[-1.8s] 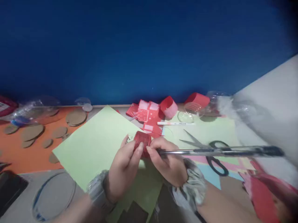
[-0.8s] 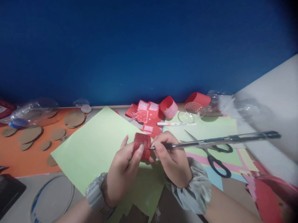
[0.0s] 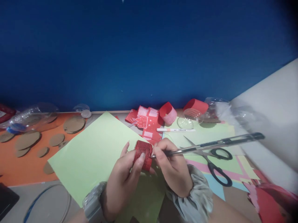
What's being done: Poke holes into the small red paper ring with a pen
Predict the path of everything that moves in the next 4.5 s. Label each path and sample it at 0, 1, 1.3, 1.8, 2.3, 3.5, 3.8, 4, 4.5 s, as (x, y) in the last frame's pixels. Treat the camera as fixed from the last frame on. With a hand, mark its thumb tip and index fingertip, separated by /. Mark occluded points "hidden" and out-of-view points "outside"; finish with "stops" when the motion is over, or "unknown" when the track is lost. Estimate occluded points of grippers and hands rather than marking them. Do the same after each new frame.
black and clear pen: (209, 146) (214, 146) (211, 145) (213, 147) (213, 144) (219, 148) (212, 144) (211, 142) (223, 151)

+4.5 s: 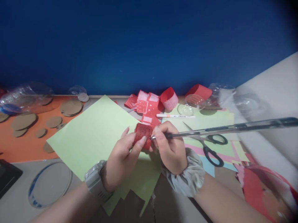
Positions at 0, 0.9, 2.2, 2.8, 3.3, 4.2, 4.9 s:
black and clear pen: (224, 129) (224, 132) (228, 134) (229, 134) (203, 116) (194, 114) (195, 115)
left hand: (145, 138)/(148, 149) (145, 138)/(150, 148) (144, 137)/(153, 142) (145, 139)/(147, 145) (144, 138)/(145, 141) (145, 136)/(146, 137) (145, 136)/(147, 135)
right hand: (155, 129)/(156, 139) (158, 128)/(157, 138) (160, 127)/(159, 136) (159, 127)/(158, 136) (159, 122)/(159, 135) (154, 122)/(156, 134) (153, 123)/(155, 135)

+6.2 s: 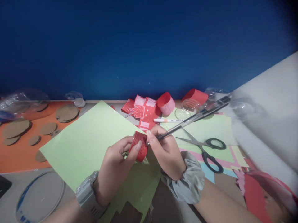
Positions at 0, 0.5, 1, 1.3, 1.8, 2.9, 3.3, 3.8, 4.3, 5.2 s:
small red paper ring with pen markings: (140, 146) (140, 146) (140, 145) (140, 146) (140, 145) (139, 145) (139, 145) (137, 136) (142, 144) (142, 147)
black and clear pen: (189, 120) (191, 122) (192, 122) (196, 122) (201, 125) (197, 128) (196, 127) (212, 129) (212, 129) (192, 121)
left hand: (142, 142)/(144, 141) (141, 141)/(144, 141) (141, 143)/(144, 141) (141, 142)/(144, 142) (141, 143)/(144, 143) (141, 143)/(143, 144) (140, 143)/(143, 144) (141, 142)/(143, 131) (141, 143)/(145, 141) (143, 144)/(146, 143)
right hand: (147, 132)/(151, 144) (146, 132)/(151, 144) (144, 134)/(151, 146) (147, 132)/(152, 145) (145, 134)/(151, 147) (142, 140)/(149, 151) (143, 139)/(150, 151) (158, 130)/(158, 142) (153, 131)/(155, 144) (148, 132)/(152, 146)

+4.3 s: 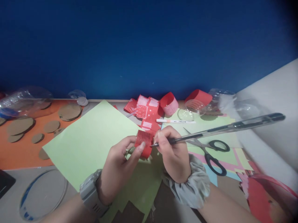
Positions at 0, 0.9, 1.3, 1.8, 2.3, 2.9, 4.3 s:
small red paper ring with pen markings: (144, 144) (145, 148) (145, 147) (144, 148) (144, 148) (145, 147) (139, 139)
black and clear pen: (218, 131) (196, 122) (196, 121) (197, 122) (197, 122) (199, 122) (198, 131)
left hand: (144, 143)/(147, 141) (146, 144)/(149, 143) (145, 144)/(148, 143) (145, 144)/(148, 143) (146, 144)/(149, 144) (145, 144)/(149, 143) (140, 139)/(140, 136)
right hand: (156, 132)/(158, 144) (152, 132)/(155, 147) (152, 132)/(156, 146) (151, 134)/(156, 147) (150, 133)/(155, 148) (151, 133)/(156, 147) (151, 131)/(154, 141)

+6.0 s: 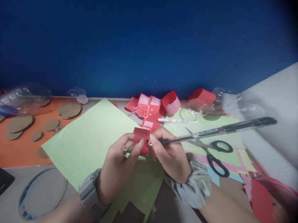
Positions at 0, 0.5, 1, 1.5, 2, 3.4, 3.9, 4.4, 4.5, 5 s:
small red paper ring with pen markings: (142, 141) (142, 133) (138, 128) (139, 129) (139, 130) (137, 134) (137, 134) (139, 136) stops
black and clear pen: (212, 132) (213, 168) (201, 173) (197, 176) (189, 177) (196, 143) (195, 152) (196, 157) (196, 155) (199, 147)
left hand: (143, 141)/(144, 140) (141, 141)/(145, 138) (140, 142)/(142, 134) (140, 138)/(145, 140) (136, 139)/(143, 138) (138, 141)/(142, 148) (139, 140)/(141, 147) (142, 140)/(142, 151) (141, 141)/(142, 151) (143, 141)/(142, 153)
right hand: (149, 134)/(154, 146) (160, 124)/(155, 128) (147, 133)/(147, 137) (147, 134)/(148, 136) (144, 137)/(145, 137) (153, 125)/(156, 135) (150, 128)/(153, 137) (147, 129)/(150, 135) (149, 127)/(151, 133) (149, 129)/(153, 140)

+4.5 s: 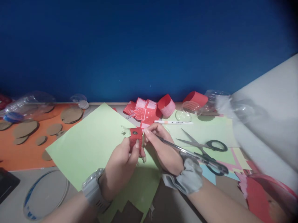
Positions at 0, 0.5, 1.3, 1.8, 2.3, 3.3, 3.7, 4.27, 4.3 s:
black and clear pen: (187, 153) (190, 145) (189, 146) (190, 146) (191, 146) (191, 148) (195, 148) (204, 153) (204, 153)
left hand: (138, 142)/(140, 152) (140, 142)/(140, 153) (138, 144)/(139, 155) (139, 144)/(139, 154) (138, 144)/(139, 154) (138, 145)/(138, 154) (138, 140)/(142, 149) (140, 139)/(146, 145) (140, 139)/(146, 146)
right hand: (144, 129)/(147, 134) (145, 131)/(149, 141) (145, 131)/(149, 141) (145, 131)/(148, 141) (145, 132)/(148, 142) (145, 134)/(148, 143) (148, 131)/(151, 141) (154, 130)/(155, 143) (154, 130)/(155, 143)

